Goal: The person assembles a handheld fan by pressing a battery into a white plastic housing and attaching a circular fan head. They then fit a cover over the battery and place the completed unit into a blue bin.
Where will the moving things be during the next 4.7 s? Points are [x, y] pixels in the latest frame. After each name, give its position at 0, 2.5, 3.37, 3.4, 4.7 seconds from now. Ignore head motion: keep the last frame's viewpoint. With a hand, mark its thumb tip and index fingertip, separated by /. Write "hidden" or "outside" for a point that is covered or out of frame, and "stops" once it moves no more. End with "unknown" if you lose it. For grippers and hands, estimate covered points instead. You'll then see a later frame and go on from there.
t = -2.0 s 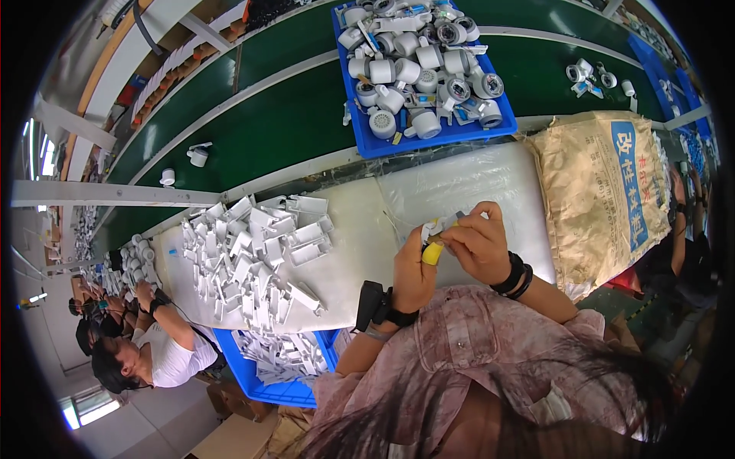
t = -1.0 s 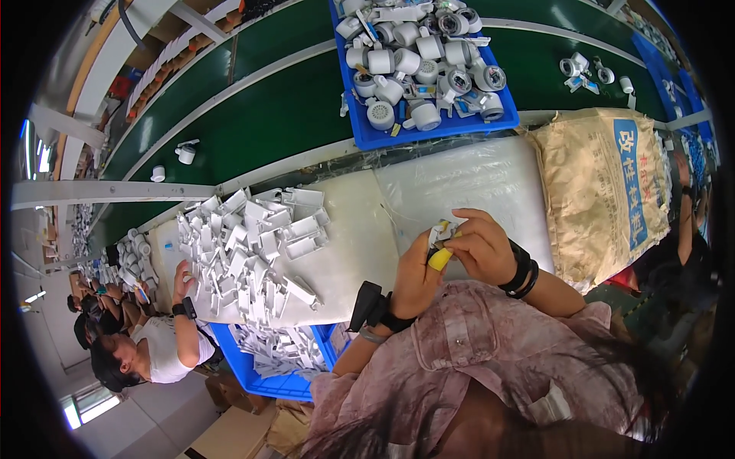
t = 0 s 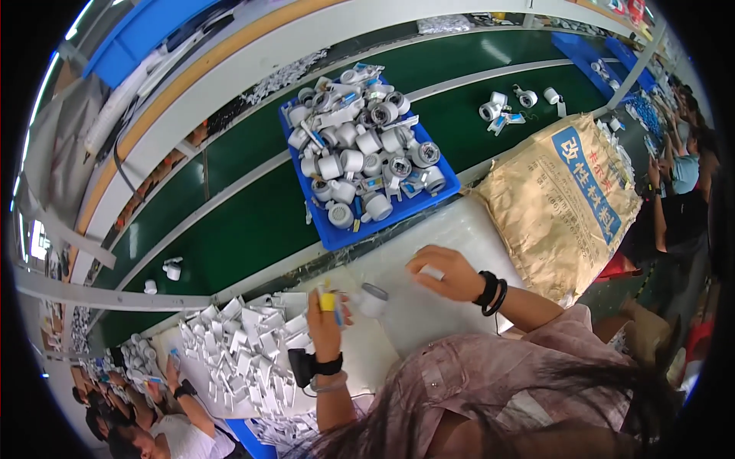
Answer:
white handheld fan assembly with blue battery: [356, 303] [211, 300] stops
white handheld fan assembly with blue battery: [491, 117] [405, 305] [412, 320] stops
left hand: [327, 296]/[332, 287] [394, 297]/[408, 285] [380, 290]/[396, 281] [382, 291]/[397, 281] [403, 303]/[406, 287]
right hand: [417, 279]/[413, 265] [438, 304]/[424, 291] [444, 279]/[418, 296] [442, 281]/[418, 298] [430, 298]/[428, 292]

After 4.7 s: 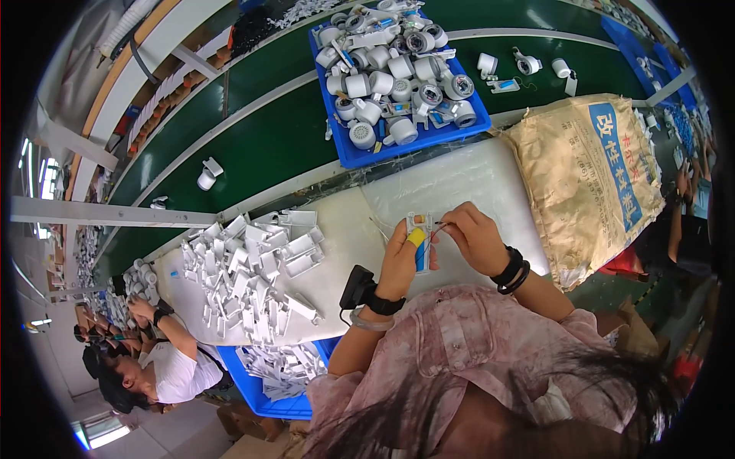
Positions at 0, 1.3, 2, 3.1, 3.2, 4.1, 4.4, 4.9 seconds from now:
white handheld fan assembly with blue battery: [427, 243] [450, 230] [451, 233] [452, 237] [452, 237] [274, 172] [250, 160] [250, 160]
white handheld fan assembly with blue battery: [493, 72] [493, 72] [493, 72] [493, 72] [493, 72] [493, 72] [468, 23] [509, 22]
left hand: [417, 230]/[422, 215] [436, 259]/[443, 228] [437, 258]/[442, 229] [438, 253]/[441, 232] [437, 251]/[441, 233] [265, 178]/[264, 173] [289, 197]/[284, 190] [382, 210]/[386, 200]
right hand: [446, 230]/[445, 222] [452, 249]/[452, 244] [453, 250]/[453, 244] [454, 251]/[455, 245] [452, 251]/[452, 245] [490, 97]/[490, 92] [468, 82]/[469, 82] [501, 97]/[494, 104]

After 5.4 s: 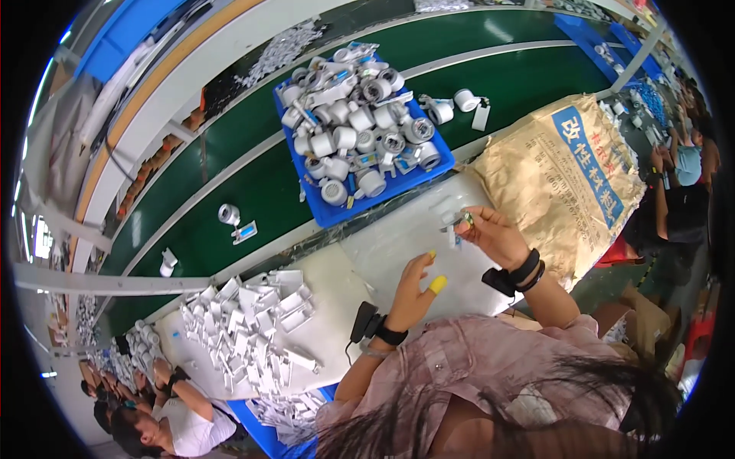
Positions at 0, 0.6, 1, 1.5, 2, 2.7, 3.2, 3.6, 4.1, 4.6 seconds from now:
white handheld fan assembly with blue battery: [457, 227] [408, 302] [406, 300] [390, 297] [402, 292] [406, 287] [403, 283] [402, 283] [365, 276] [223, 237]
white handheld fan assembly with blue battery: [440, 110] [440, 110] [440, 110] [440, 110] [440, 110] [440, 110] [440, 110] [440, 110] [440, 110] [411, 115]
left hand: [438, 283]/[430, 258] [415, 290]/[417, 276] [397, 296]/[406, 281] [402, 294]/[400, 275] [412, 304]/[402, 275] [413, 306]/[413, 281] [416, 300]/[416, 281] [410, 296]/[417, 288] [336, 275]/[350, 267] [257, 261]/[253, 255]
right hand: [479, 216]/[464, 211] [432, 293]/[419, 284] [432, 306]/[433, 301] [427, 284]/[425, 277] [425, 294]/[423, 290] [424, 295]/[421, 288] [425, 293]/[424, 287] [425, 295]/[423, 291] [437, 250]/[435, 240] [432, 123]/[426, 108]

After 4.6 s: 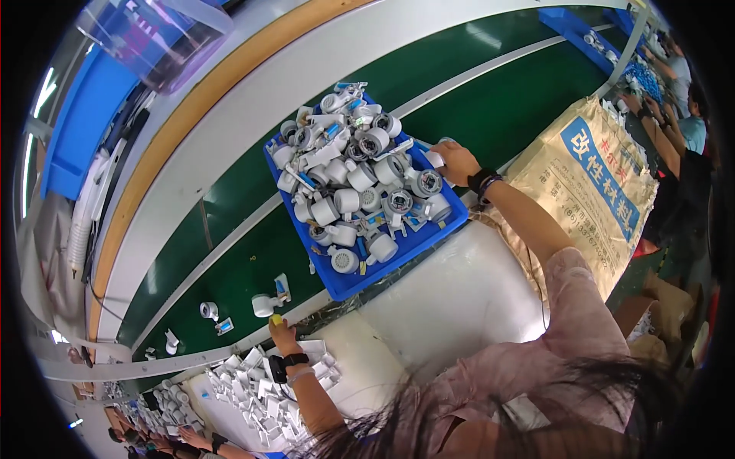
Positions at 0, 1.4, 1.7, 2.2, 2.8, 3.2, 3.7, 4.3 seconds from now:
white handheld fan assembly with blue battery: [435, 158] [481, 297] [465, 355] [457, 359] [436, 342] [441, 342] [448, 339] [451, 335]
left hand: [287, 309]/[283, 302] [459, 324]/[435, 291] [435, 352]/[431, 323] [419, 352]/[425, 338] [427, 348]/[431, 332] [432, 360]/[435, 336] [438, 364]/[442, 340] [437, 362]/[441, 338]
right hand: [458, 164]/[451, 148] [540, 263]/[476, 270] [495, 321]/[469, 335] [458, 344]/[450, 364] [454, 335]/[451, 329] [453, 354]/[449, 351] stops

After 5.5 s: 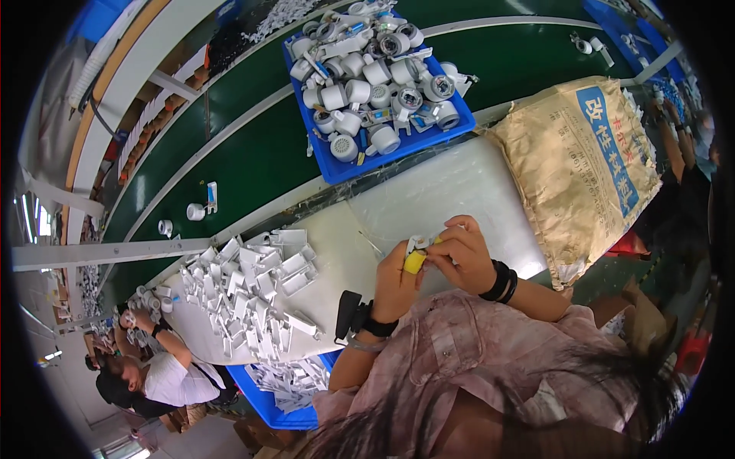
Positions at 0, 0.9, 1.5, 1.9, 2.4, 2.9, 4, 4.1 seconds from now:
white handheld fan assembly with blue battery: [425, 243] [227, 198] stops
white handheld fan assembly with blue battery: [454, 76] [451, 70] [489, 78] [433, 246] [407, 311] [429, 283] [421, 257] [421, 257]
left hand: [415, 251]/[423, 244] [291, 232]/[283, 217] [389, 215]/[399, 209] [421, 222]/[434, 214] [427, 276]/[434, 264] [407, 271]/[398, 239] [412, 270]/[413, 240] [416, 271]/[417, 241]
right hand: [433, 253]/[434, 246] [467, 107]/[456, 95] [489, 90]/[493, 78] [442, 261]/[438, 234] [434, 264]/[416, 248] [443, 267]/[435, 271] [436, 260]/[435, 256] [436, 260]/[434, 257]

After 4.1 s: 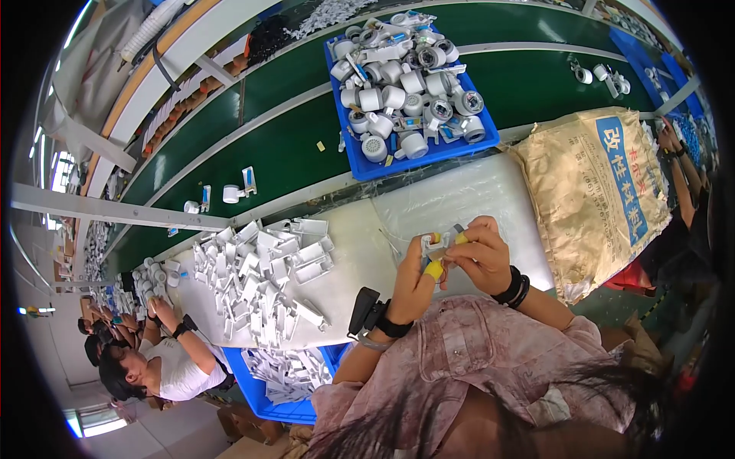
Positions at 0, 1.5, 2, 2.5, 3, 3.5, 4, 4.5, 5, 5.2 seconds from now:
white handheld fan assembly with blue battery: [443, 242] [436, 237] [306, 192] [262, 168] stops
white handheld fan assembly with blue battery: [370, 99] [370, 99] [370, 99] [371, 101] [406, 139] [472, 222] [475, 240] [468, 240] [463, 237] [457, 235]
left hand: [432, 266]/[437, 237] [430, 254]/[434, 241] [298, 198]/[302, 192] [364, 235]/[359, 216] [391, 218]/[367, 198] [434, 250]/[432, 224] [418, 246]/[414, 230] [408, 242]/[414, 230] [426, 254]/[434, 254] [422, 249]/[432, 250]
right hand: [452, 257]/[452, 252] [444, 256]/[442, 251] [440, 155]/[436, 149] [368, 114]/[370, 89] [427, 136]/[407, 129] [507, 187]/[470, 204] [496, 203]/[475, 225] [490, 204]/[473, 222] [490, 198]/[456, 204] [486, 201]/[457, 203]

